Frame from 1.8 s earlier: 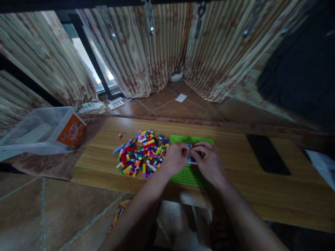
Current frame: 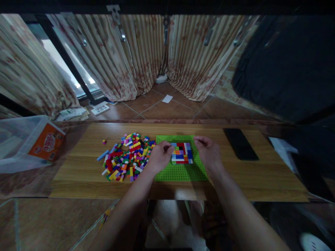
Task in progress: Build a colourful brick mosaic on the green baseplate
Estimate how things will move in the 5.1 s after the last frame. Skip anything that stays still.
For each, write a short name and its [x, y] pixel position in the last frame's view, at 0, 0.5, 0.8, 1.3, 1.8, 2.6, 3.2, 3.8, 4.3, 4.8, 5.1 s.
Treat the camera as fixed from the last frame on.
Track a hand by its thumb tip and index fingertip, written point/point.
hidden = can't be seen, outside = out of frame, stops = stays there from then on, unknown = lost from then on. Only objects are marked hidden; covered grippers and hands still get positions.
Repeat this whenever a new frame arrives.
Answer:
small yellow brick: hidden hidden hidden hidden hidden hidden [130, 151] [137, 149] hidden hidden hidden
left hand: [173, 148]/[173, 151] [171, 149]/[173, 150] [172, 148]/[173, 152] [111, 131]/[119, 134] [62, 144]/[68, 143] [118, 144]/[123, 151] [133, 142]/[132, 152] [135, 146]/[137, 148] [139, 152]/[143, 147] stops
right hand: [195, 140]/[192, 139] [187, 145]/[186, 143] [186, 144]/[187, 139] [135, 175]/[131, 170] [116, 176]/[109, 175] [129, 153]/[130, 150] [132, 151]/[133, 149] [140, 149]/[139, 148] [136, 148]/[136, 149] [139, 147]/[136, 150] [143, 146]/[140, 149]

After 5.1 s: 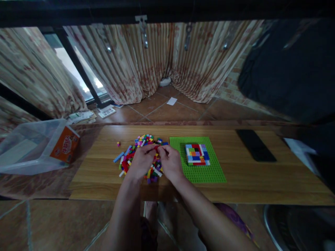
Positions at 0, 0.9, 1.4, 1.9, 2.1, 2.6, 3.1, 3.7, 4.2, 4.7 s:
small red brick: [157, 148] [205, 138] [210, 153] [202, 156] [203, 157] [201, 156] [200, 154] hidden hidden hidden
left hand: [158, 151]/[162, 149] [151, 149]/[152, 145] [180, 151]/[182, 149] [188, 156]/[190, 153] [188, 156]/[190, 153] [188, 156]/[190, 153] [187, 156]/[187, 152] [197, 152]/[184, 151] stops
right hand: [160, 147]/[156, 151] [205, 138]/[203, 135] [208, 155]/[202, 147] [202, 159]/[195, 148] [202, 159]/[195, 148] [201, 158]/[193, 151] [199, 158]/[193, 151] [210, 147]/[206, 145] [214, 148]/[207, 145] [206, 147]/[201, 144]

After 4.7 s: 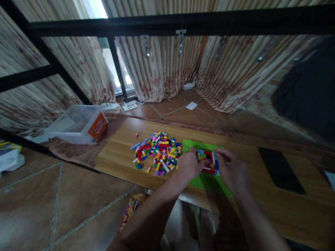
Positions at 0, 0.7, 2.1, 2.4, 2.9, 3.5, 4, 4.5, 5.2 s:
left hand: [209, 159]/[196, 154] [140, 139]/[142, 139] [147, 156]/[152, 154] [148, 158]/[153, 155] [129, 142]/[131, 136] [139, 132]/[140, 128] [148, 136]/[149, 130] [151, 137]/[151, 135] [202, 153]/[199, 152]
right hand: [219, 154]/[214, 151] [174, 160]/[169, 159] [179, 164]/[177, 161] [177, 168]/[174, 163] [169, 161]/[165, 160] [140, 199]/[135, 185] [151, 180]/[146, 172] [156, 178]/[153, 175] [199, 156]/[198, 150]

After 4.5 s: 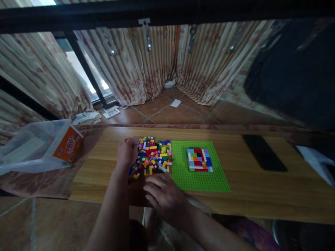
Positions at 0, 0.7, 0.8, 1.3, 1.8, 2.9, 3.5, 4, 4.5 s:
light blue brick: hidden [187, 154] [192, 155] [215, 157] [204, 161] stops
left hand: [136, 145]/[137, 144] [191, 156]/[188, 155] [195, 156]/[192, 155] [199, 162]/[199, 163] [209, 173]/[213, 170] [207, 173]/[209, 173] [213, 177]/[213, 176] [212, 178]/[212, 175] [175, 154]/[175, 150]
right hand: [147, 195]/[143, 192] [190, 159]/[187, 153] [193, 159]/[189, 154] [218, 158]/[215, 155] [208, 165]/[204, 160] [209, 164]/[205, 163] [212, 157]/[211, 157] [204, 158]/[210, 159] [202, 159]/[208, 159]

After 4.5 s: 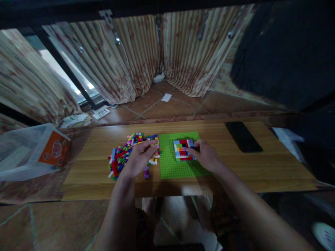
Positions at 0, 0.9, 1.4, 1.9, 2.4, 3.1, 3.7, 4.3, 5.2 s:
left hand: [158, 146]/[160, 143] [158, 152]/[162, 152] [141, 153]/[147, 149] [147, 140]/[150, 132] [148, 146]/[153, 143] [151, 146]/[153, 147] [149, 147]/[154, 145] [153, 141]/[158, 139] [185, 153]/[191, 150]

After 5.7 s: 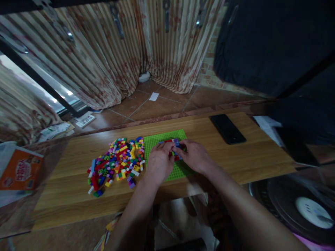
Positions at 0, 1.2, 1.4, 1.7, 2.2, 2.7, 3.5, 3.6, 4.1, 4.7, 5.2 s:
long yellow brick: hidden hidden hidden hidden hidden [134, 158] [162, 152] [161, 153] [162, 154] [139, 168] [134, 164]
left hand: [170, 156]/[176, 147] [150, 146]/[154, 138] [146, 146]/[149, 138] [111, 154]/[115, 147] [123, 160]/[133, 148] [126, 160]/[136, 155] [160, 156]/[164, 154] [161, 156]/[165, 154] [160, 158]/[165, 157] [98, 169]/[103, 162] [100, 171]/[104, 166]
right hand: [175, 148]/[178, 146] [172, 150]/[178, 144] [172, 150]/[177, 144] [172, 151]/[176, 146] [173, 145]/[178, 144] [180, 140]/[182, 140] [165, 154]/[163, 154] [165, 155]/[163, 155] [163, 156]/[163, 156] [142, 170]/[140, 169] [136, 167]/[136, 165]

